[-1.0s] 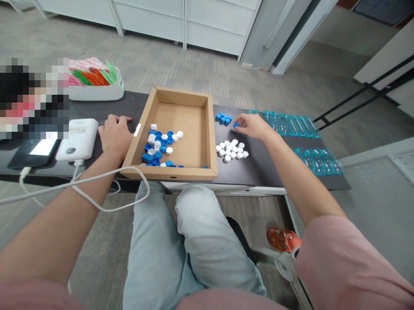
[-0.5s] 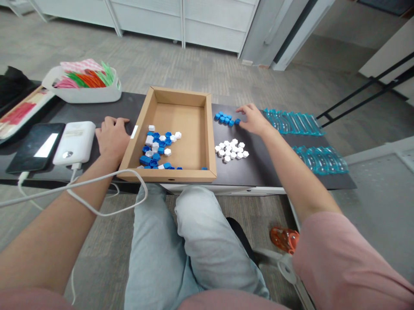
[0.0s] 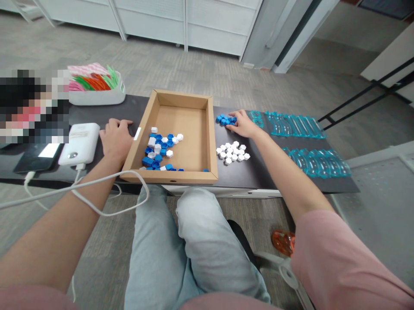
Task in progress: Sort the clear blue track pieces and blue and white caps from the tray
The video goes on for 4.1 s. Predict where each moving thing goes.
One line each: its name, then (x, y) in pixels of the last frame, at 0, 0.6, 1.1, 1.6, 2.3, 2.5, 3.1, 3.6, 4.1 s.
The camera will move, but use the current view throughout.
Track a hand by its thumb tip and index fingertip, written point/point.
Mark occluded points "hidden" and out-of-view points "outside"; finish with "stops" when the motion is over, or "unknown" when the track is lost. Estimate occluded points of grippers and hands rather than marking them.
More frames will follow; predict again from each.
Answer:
white cap: (175, 139) (175, 139) (190, 129) (244, 139) (244, 150) (247, 152) stops
white cap: (180, 137) (180, 137) (180, 137) (180, 137) (180, 137) (180, 137) (180, 137) (181, 140) (247, 136)
left hand: (134, 128)/(129, 123) (141, 128)/(131, 123) (143, 128)/(131, 123) (136, 128)/(129, 123) (137, 127)/(130, 123) (138, 126)/(130, 123) (138, 124)/(129, 123) (139, 128)/(130, 123) (140, 128)/(131, 123)
right hand: (225, 128)/(227, 116) (183, 139)/(179, 132) (188, 134)/(187, 125) (240, 140)/(247, 139) (240, 148)/(239, 145) (244, 142)/(242, 142) (248, 137)/(249, 142) (180, 144)/(176, 142) (242, 135)/(248, 135)

